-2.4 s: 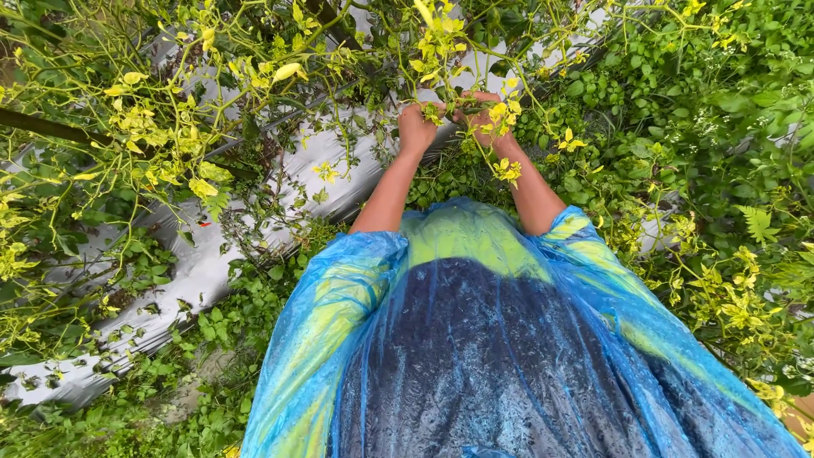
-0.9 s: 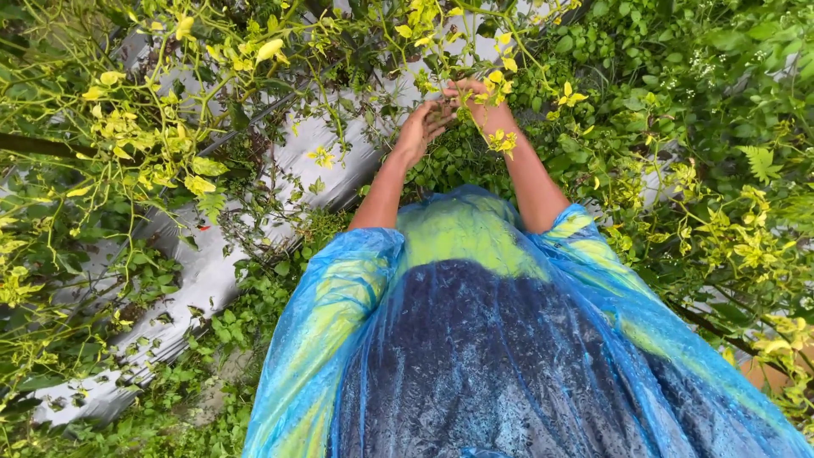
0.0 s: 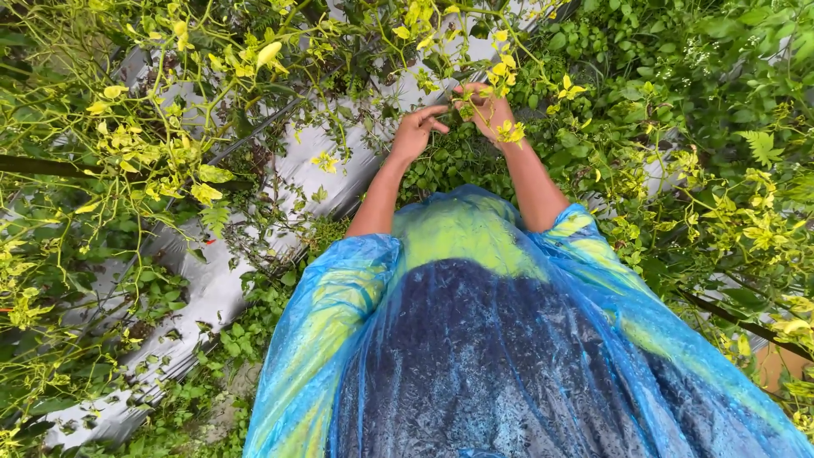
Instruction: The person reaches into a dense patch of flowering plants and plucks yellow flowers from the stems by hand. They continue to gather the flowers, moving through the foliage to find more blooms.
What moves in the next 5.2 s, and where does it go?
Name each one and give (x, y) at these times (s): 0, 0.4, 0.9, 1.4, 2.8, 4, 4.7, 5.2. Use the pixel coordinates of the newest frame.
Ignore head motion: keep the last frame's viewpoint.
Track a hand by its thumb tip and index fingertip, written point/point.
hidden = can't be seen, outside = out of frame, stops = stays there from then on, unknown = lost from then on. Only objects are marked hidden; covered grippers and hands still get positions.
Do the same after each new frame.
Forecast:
small bunch of plucked buds and stems: (430, 114) (430, 113) (447, 107) (434, 110) (420, 117) (426, 117) (421, 113) (420, 113)
left hand: (433, 117)/(442, 106) (428, 125)/(438, 97) (449, 115)/(446, 95) (433, 92)/(438, 99) (419, 109)/(431, 112) (427, 115)/(429, 112) (425, 111)/(433, 116) (430, 104)/(438, 102)
right hand: (482, 83)/(465, 89) (464, 94)/(449, 89) (478, 96)/(469, 83) (473, 102)/(470, 98) (448, 96)/(453, 86) (438, 106)/(436, 119) (448, 106)/(453, 91) (462, 108)/(453, 99)

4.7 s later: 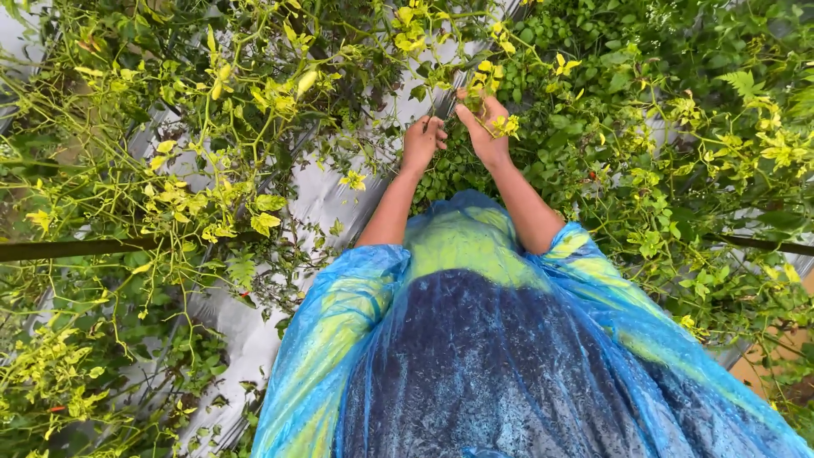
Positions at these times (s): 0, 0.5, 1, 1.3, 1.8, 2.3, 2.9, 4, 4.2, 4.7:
small bunch of plucked buds and stems: (429, 123) (432, 121) (445, 112) (453, 117) hidden hidden (444, 126) hidden hidden (440, 115)
left hand: (432, 121)/(439, 124) (440, 110)/(446, 107) (459, 103)/(453, 99) (465, 107)/(463, 103) (465, 111)/(465, 109) (453, 111)/(456, 112) (450, 119)/(450, 116) (461, 121)/(462, 114) (450, 119)/(457, 114) (453, 106)/(454, 103)
right hand: (459, 107)/(461, 93) (471, 107)/(459, 102) (468, 112)/(455, 116) (469, 115)/(458, 123) (467, 114)/(461, 126) (470, 113)/(461, 108) (458, 139)/(469, 122) (458, 117)/(458, 113) stops

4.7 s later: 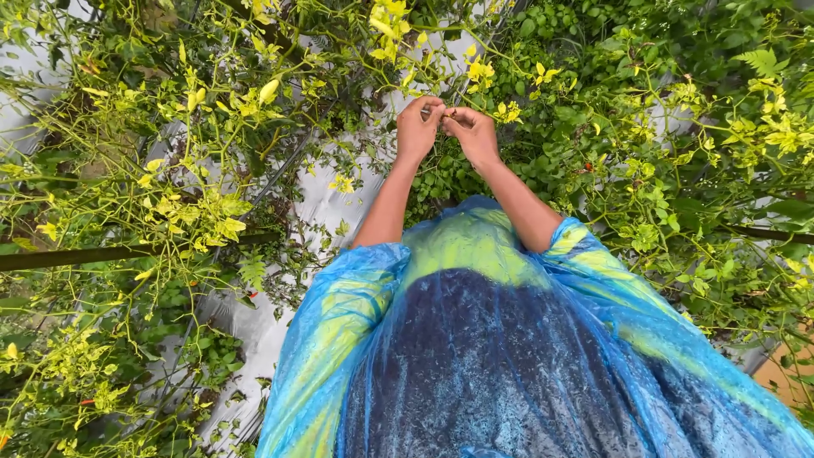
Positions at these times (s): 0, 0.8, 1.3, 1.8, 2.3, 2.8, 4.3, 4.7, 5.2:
small bunch of plucked buds and stems: (426, 113) (411, 104) (420, 120) (420, 119) (421, 120) (421, 120) (396, 97) hidden hidden
left hand: (438, 104)/(440, 101) (420, 98)/(412, 90) (436, 111)/(400, 93) (431, 108)/(414, 93) (433, 108)/(422, 92) (433, 110)/(424, 92) (406, 83)/(405, 78) (415, 77)/(426, 58) (425, 64)/(437, 50)
right hand: (444, 119)/(444, 110) (436, 136)/(436, 133) (439, 117)/(438, 109) (446, 101)/(442, 93) (437, 85)/(443, 65) (438, 87)/(435, 79) (457, 78)/(451, 78) (450, 75)/(443, 72) (457, 71)/(450, 73)

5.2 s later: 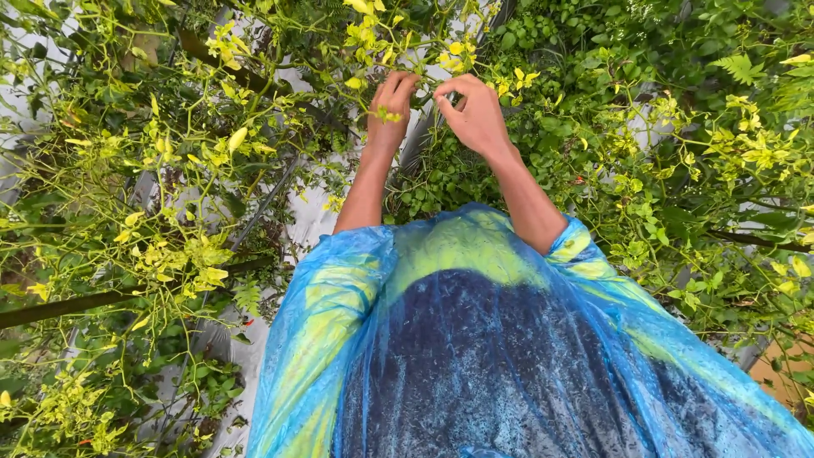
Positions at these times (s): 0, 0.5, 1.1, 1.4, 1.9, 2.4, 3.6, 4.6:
left hand: (407, 90)/(418, 76) (398, 79)/(410, 64) (409, 73)/(410, 65) (409, 72)/(411, 72) (417, 95)/(421, 89) (415, 102)/(421, 87) (433, 112)/(439, 103) (419, 154)/(418, 131)
right hand: (438, 100)/(431, 101) (454, 118)/(448, 126) (432, 95)/(429, 68) (434, 63)/(431, 69) (450, 95)/(453, 88) (501, 97)/(493, 101) (439, 108)/(436, 101) (386, 145)/(387, 143)

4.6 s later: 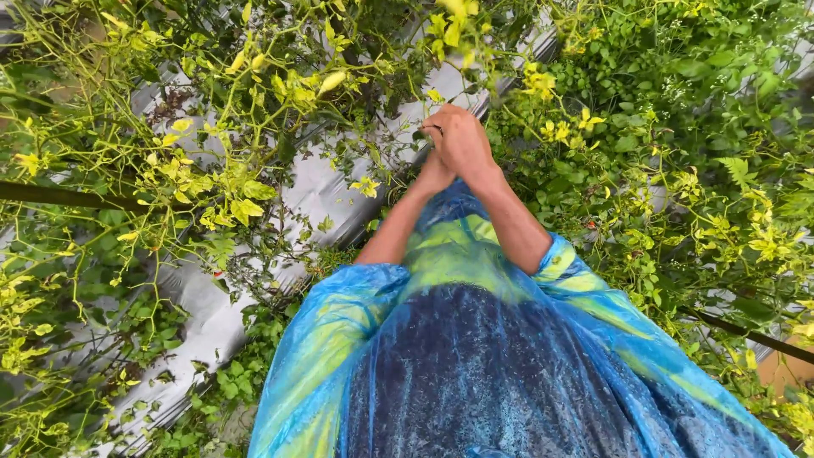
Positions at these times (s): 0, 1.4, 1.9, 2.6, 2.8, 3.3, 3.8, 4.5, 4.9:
left hand: (448, 155)/(453, 133) (394, 145)/(398, 151) (388, 151)/(394, 149) (389, 152)/(394, 148) (387, 152)/(391, 147) (390, 153)/(393, 148) (389, 154)/(392, 149) (393, 154)/(397, 159) (393, 153)/(398, 161)
right hand: (428, 135)/(429, 133) (413, 121)/(408, 103) (401, 121)/(394, 111) (398, 119)/(391, 118) (403, 113)/(394, 112) (407, 129)/(402, 124) (414, 126)/(405, 118) (423, 73)/(417, 74) (424, 100)/(415, 84)

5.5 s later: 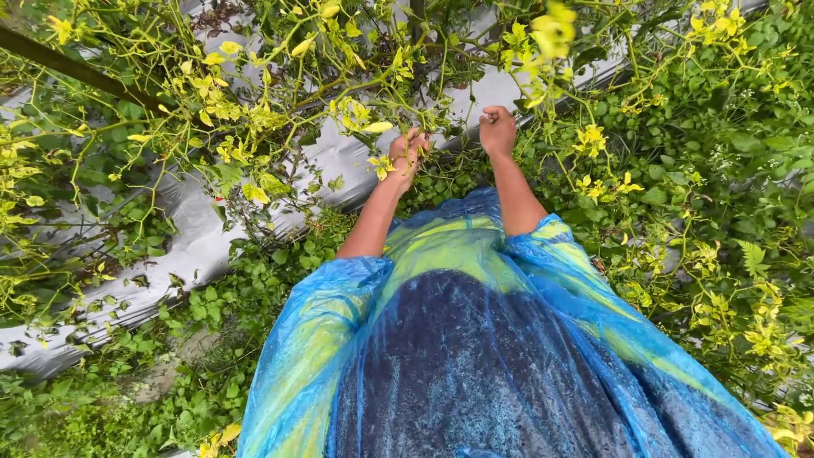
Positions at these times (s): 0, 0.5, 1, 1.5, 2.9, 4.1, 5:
left hand: (421, 135)/(427, 132) (424, 134)/(429, 133) (422, 137)/(426, 136) (423, 135)/(427, 133) (436, 123)/(440, 124) stops
right hand: (483, 115)/(484, 110) (471, 90)/(479, 83) (449, 83)/(453, 69) (453, 85)/(453, 81) (612, 82)/(614, 69) (625, 76)/(608, 75) (614, 91)/(611, 77)

